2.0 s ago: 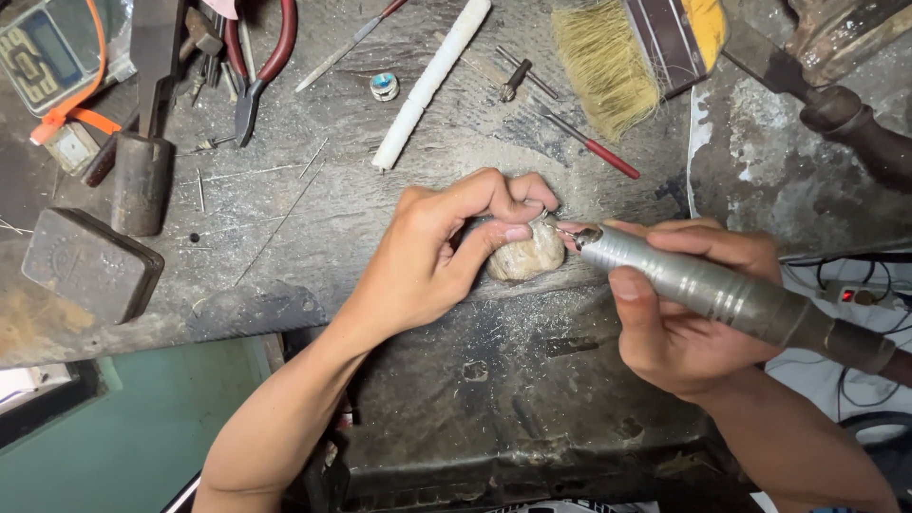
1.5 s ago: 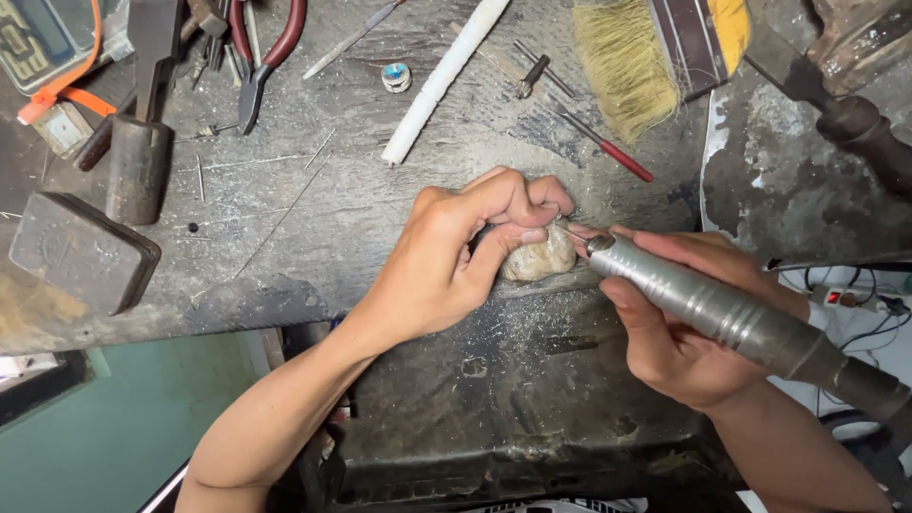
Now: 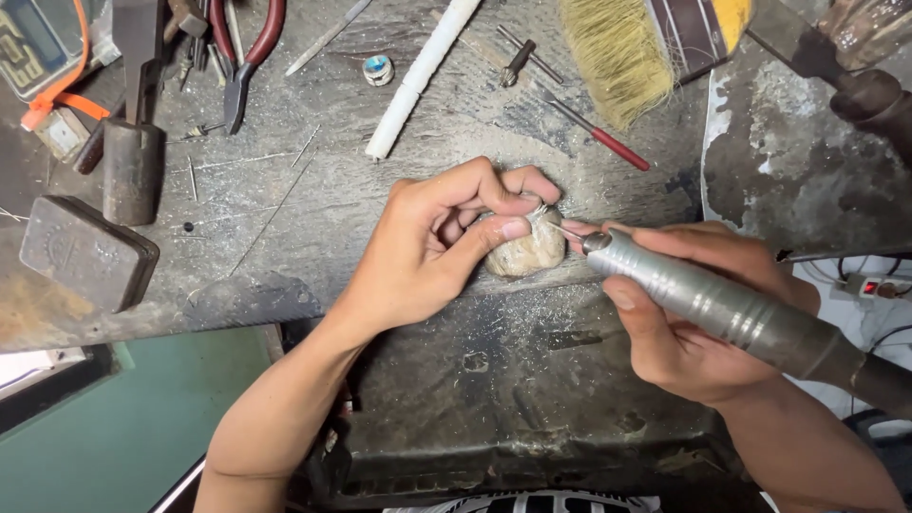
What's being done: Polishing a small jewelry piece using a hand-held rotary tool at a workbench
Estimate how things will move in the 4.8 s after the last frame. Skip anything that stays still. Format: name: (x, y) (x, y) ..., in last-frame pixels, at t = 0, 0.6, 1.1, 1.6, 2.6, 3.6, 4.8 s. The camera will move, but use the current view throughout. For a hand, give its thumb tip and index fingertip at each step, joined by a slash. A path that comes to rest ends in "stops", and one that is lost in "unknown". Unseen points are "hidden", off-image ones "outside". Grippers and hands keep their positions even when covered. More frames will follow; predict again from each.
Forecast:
silver rotary tool handpiece: (720, 308) (683, 332) (698, 305) (698, 314) (692, 322) (696, 325) (747, 310)
left hand: (527, 225)/(510, 233) (518, 215)/(504, 233) (515, 217)/(501, 232) (519, 216)/(497, 238) (509, 219)/(499, 235) (523, 220)/(499, 235) (520, 225)/(510, 227)
right hand: (614, 285)/(643, 234) (578, 294)/(617, 250) (584, 279)/(624, 234) (578, 277)/(614, 235) (575, 289)/(612, 239) (595, 296)/(622, 241) (631, 277)/(666, 224)

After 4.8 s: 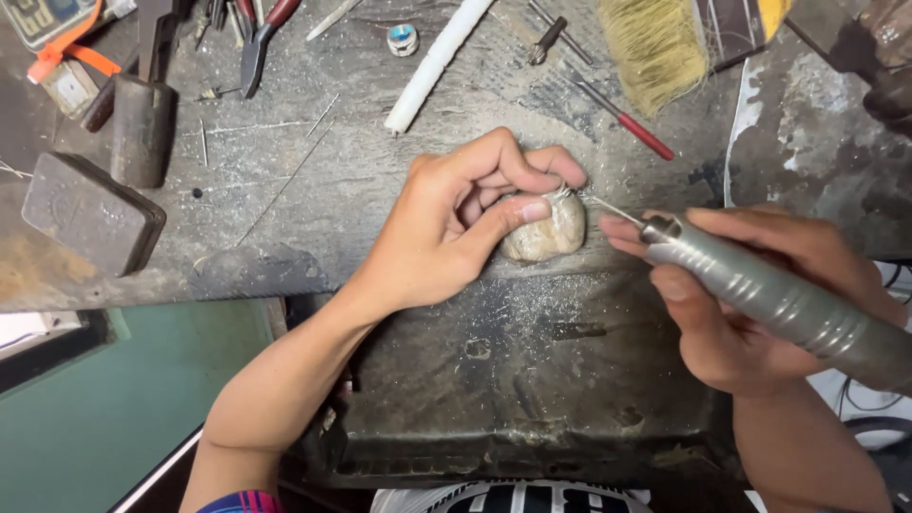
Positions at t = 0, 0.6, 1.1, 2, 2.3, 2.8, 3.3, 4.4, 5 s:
silver rotary tool handpiece: (777, 301) (773, 270) (730, 302) (731, 305) (727, 301) (726, 299) (753, 307) (745, 284) (739, 283)
plain silver ring: (559, 192) (556, 186) (564, 190) (563, 192) (562, 193) (562, 194) (559, 193) (540, 158) (542, 168)
left hand: (546, 205)/(536, 205) (545, 202)/(533, 188) (547, 200)/(535, 218) (546, 200)/(528, 216) (537, 200)/(517, 217) (547, 201)/(528, 220) (553, 205)/(562, 177) (523, 167)/(541, 136) (539, 189)/(540, 146)
right hand: (656, 263)/(696, 210) (670, 237)/(703, 186) (625, 275)/(669, 223) (617, 260)/(664, 221) (599, 256)/(647, 216) (592, 254)/(639, 214) (641, 267)/(689, 215) (635, 253)/(626, 224) (630, 257)/(620, 229)

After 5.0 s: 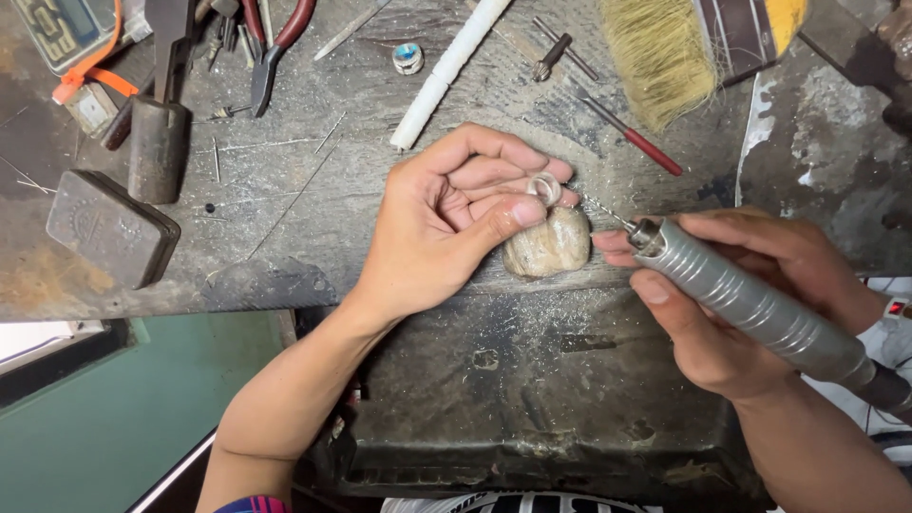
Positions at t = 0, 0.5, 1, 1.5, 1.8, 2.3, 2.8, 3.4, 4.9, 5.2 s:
silver rotary tool handpiece: (748, 304) (742, 299) (743, 296) (743, 295) (739, 296) (741, 284) (748, 291) (733, 291) (705, 318) (699, 318)
plain silver ring: (543, 190) (529, 214) (530, 211) (530, 211) (530, 208) (539, 176) (479, 192) stops
white wax stick: (449, 67) (449, 67) (449, 67) (449, 67) (449, 67) (449, 67) (449, 67) (449, 67) (580, 174) (582, 171)
left hand: (540, 211)/(541, 168) (550, 233)/(531, 205) (552, 228)/(536, 203) (558, 226)/(537, 208) (558, 226)/(545, 201) (544, 205)/(551, 166) (468, 241)/(478, 216) (502, 385)/(506, 358) (513, 252)/(513, 252) (509, 252)/(513, 245)
right hand: (636, 275)/(626, 246) (634, 277)/(626, 233) (642, 262)/(692, 213) (643, 260)/(699, 211) (634, 254)/(680, 210) (632, 244)/(671, 209) (638, 249)/(680, 211) (633, 245)/(669, 210) (602, 287)/(640, 248) (597, 293)/(635, 254)

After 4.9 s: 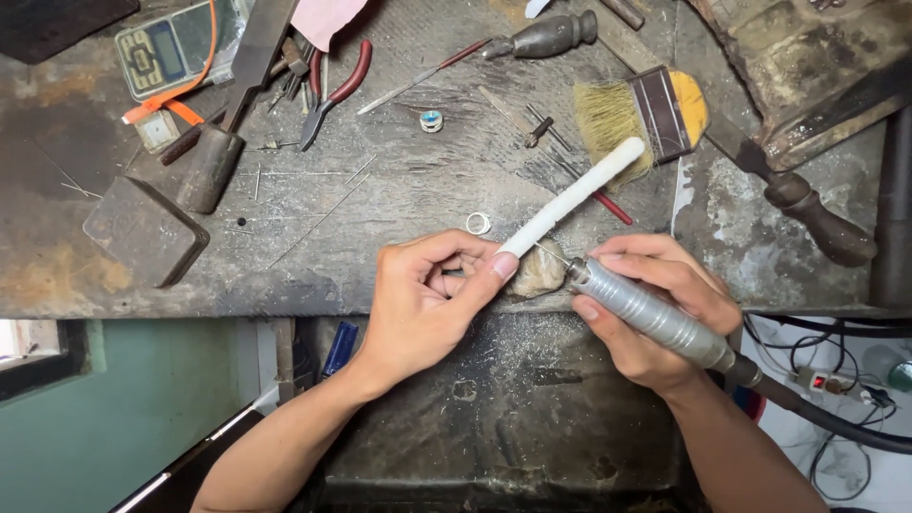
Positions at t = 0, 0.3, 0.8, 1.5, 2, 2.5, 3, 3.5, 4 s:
silver rotary tool handpiece: (653, 316) (648, 315) (669, 312) (747, 277) (732, 276) (694, 300) (682, 306) stops
plain silver ring: (477, 224) (477, 224) (477, 224) (510, 221) (549, 235) stops
white wax stick: (564, 202) (565, 201) (369, 104) (377, 101) stops
left hand: (511, 262)/(509, 264) (507, 263)/(509, 260) (357, 168)/(352, 177) (508, 228)/(527, 206) (540, 240)/(556, 219) (537, 241)/(535, 249) (537, 241)/(528, 246) (537, 244)/(530, 246) (526, 239)/(527, 250)
right hand: (577, 294)/(605, 263) (573, 298)/(602, 268) (596, 286)/(630, 257) (694, 270)/(756, 225) (681, 272)/(718, 244) (629, 288)/(661, 260) (622, 290)/(658, 264) (620, 295)/(657, 263) (610, 292)/(650, 264)

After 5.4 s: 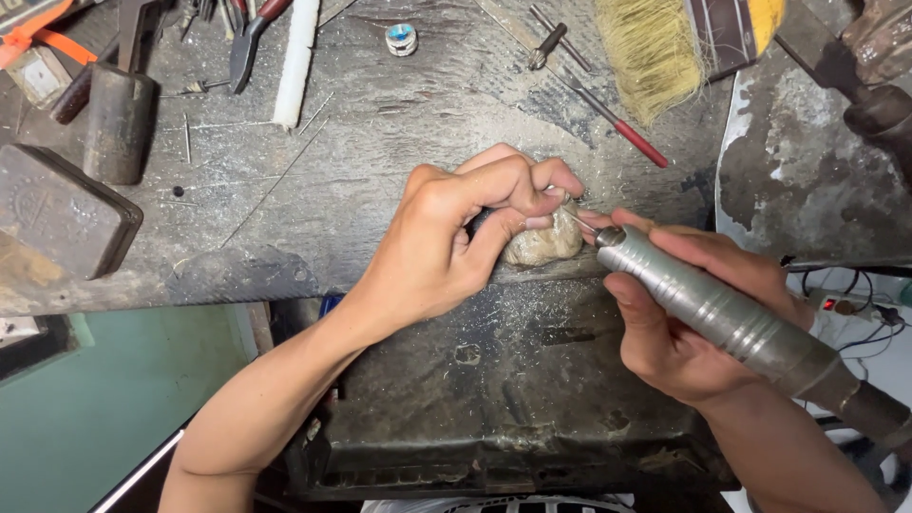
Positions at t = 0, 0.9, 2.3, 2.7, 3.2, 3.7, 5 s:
silver rotary tool handpiece: (722, 315) (726, 311) (729, 307) (725, 309) (727, 303) (751, 301) (721, 302)
left hand: (535, 206)/(532, 226) (534, 205)/(538, 220) (541, 200)/(530, 215) (548, 199)/(537, 221) (552, 202)/(536, 220) (549, 198)/(542, 202) (546, 195)/(525, 221)
right hand: (610, 278)/(660, 235) (614, 282)/(656, 231) (629, 273)/(667, 238) (619, 270)/(663, 225) (618, 273)/(658, 222) (652, 266)/(685, 232) (608, 276)/(659, 223)

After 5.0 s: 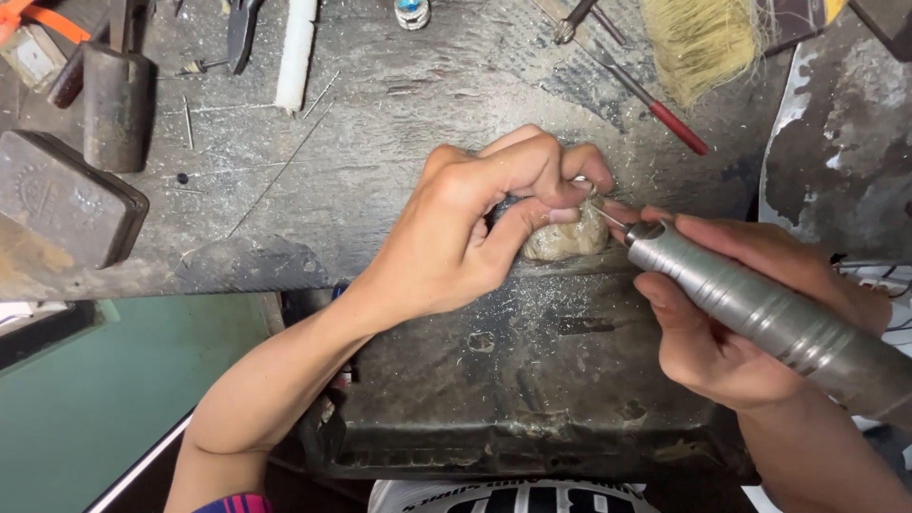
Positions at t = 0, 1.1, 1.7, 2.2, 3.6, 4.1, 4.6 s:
silver rotary tool handpiece: (762, 313) (819, 274) (769, 310) (758, 321) (750, 328) (815, 279) (813, 240)
left hand: (571, 194)/(546, 222) (574, 203)/(566, 207) (572, 198)/(559, 214) (562, 191)/(554, 215) (563, 193)/(551, 221) (572, 197)/(564, 201) (565, 199)/(569, 200)
right hand: (635, 278)/(697, 222) (760, 279)/(778, 210) (676, 286)/(716, 234) (646, 282)/(697, 237) (636, 306)/(672, 224) (709, 243)/(772, 190) (705, 210)/(745, 162)

